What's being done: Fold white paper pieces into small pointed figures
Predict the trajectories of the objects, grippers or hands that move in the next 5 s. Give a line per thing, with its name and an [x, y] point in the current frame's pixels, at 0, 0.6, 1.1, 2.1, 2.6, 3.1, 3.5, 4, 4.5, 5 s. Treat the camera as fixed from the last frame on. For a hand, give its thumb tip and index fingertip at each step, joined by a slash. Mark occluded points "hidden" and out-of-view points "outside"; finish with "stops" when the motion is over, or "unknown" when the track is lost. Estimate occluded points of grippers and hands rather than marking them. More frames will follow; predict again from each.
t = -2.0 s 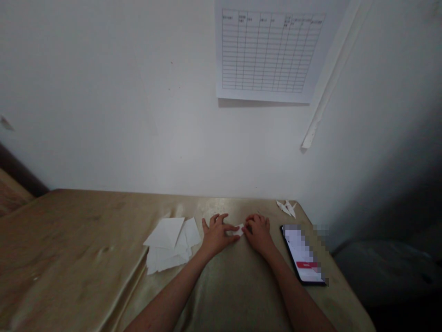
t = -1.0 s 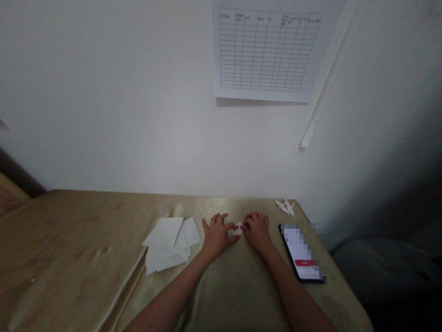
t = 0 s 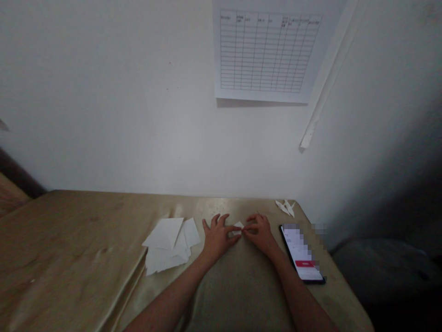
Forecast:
left hand: [239, 237]/[240, 229] [239, 237]/[240, 229] [236, 235]/[239, 228] [236, 235]/[239, 228] [236, 235]/[238, 228] [236, 235]/[238, 228] [236, 235]/[239, 228] [236, 236]/[238, 228] [235, 236]/[236, 228] [229, 236]/[232, 228]
right hand: [245, 229]/[244, 230] [248, 226]/[246, 226] [244, 228]/[243, 228] [243, 231]/[242, 232] [243, 235]/[242, 236] [247, 226]/[246, 225] [244, 227]/[243, 228] [241, 238]/[241, 240] [239, 236]/[239, 228] [245, 232]/[238, 227]

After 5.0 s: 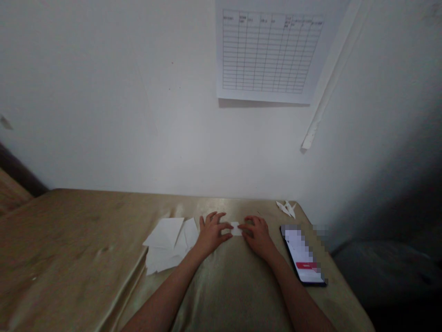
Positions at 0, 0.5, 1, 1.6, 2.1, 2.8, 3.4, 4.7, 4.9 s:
left hand: [230, 237]/[232, 229] [231, 231]/[232, 230] [231, 230]/[232, 229] [232, 229]/[232, 229] [233, 229]/[232, 229] [233, 229]/[231, 229] [233, 228]/[234, 226] [231, 231]/[232, 228] [231, 231]/[232, 228]

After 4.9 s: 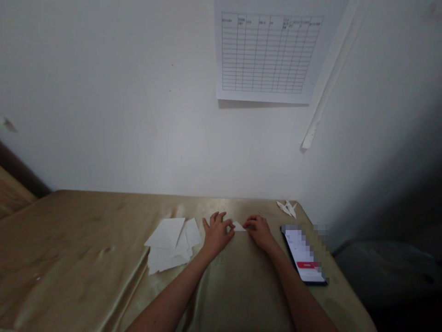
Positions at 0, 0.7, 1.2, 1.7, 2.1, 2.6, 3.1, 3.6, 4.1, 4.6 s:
left hand: [232, 231]/[233, 228] [236, 230]/[234, 224] [232, 230]/[233, 227] [229, 229]/[233, 224] [231, 229]/[232, 226] [237, 239]/[233, 226] [231, 230]/[233, 229] [236, 240]/[233, 229] [233, 233]/[233, 230] [232, 235]/[236, 226]
right hand: [250, 229]/[243, 227] [242, 229]/[243, 227] [248, 230]/[243, 227] [243, 234]/[242, 233] [243, 232]/[238, 227] [243, 230]/[239, 224] [243, 228]/[241, 227] [242, 236]/[241, 228] [241, 233]/[240, 229] [242, 232]/[240, 227]

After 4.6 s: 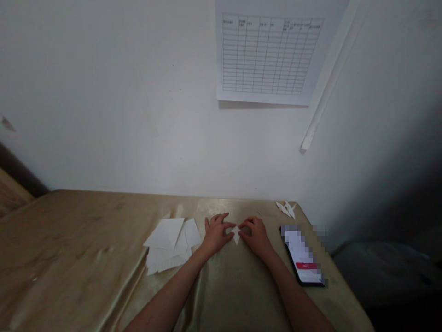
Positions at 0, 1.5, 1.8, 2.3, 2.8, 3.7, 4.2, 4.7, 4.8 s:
left hand: [232, 235]/[236, 227] [232, 236]/[233, 236] [232, 236]/[234, 235] [233, 238]/[232, 235] [232, 238]/[231, 235] [233, 237]/[233, 235] [232, 237]/[230, 235] [230, 237]/[227, 230] [230, 237]/[228, 230]

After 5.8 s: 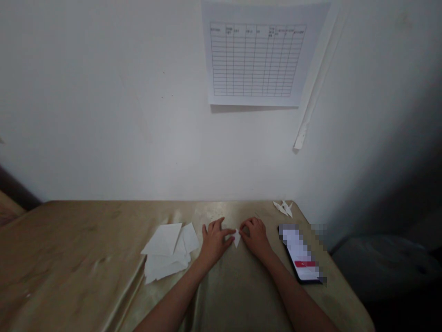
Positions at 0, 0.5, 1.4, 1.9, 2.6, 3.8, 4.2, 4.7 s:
left hand: [231, 239]/[235, 232] [232, 239]/[235, 233] [231, 239]/[234, 232] [232, 241]/[234, 233] [234, 247]/[233, 235] [238, 246]/[233, 236] [236, 241]/[233, 237] [231, 238]/[233, 234]
right hand: [242, 231]/[241, 228] [240, 237]/[236, 232] [240, 239]/[237, 233] [243, 239]/[241, 235] [241, 243]/[237, 240] [242, 236]/[240, 236] [242, 232]/[241, 234] [240, 237]/[238, 228]

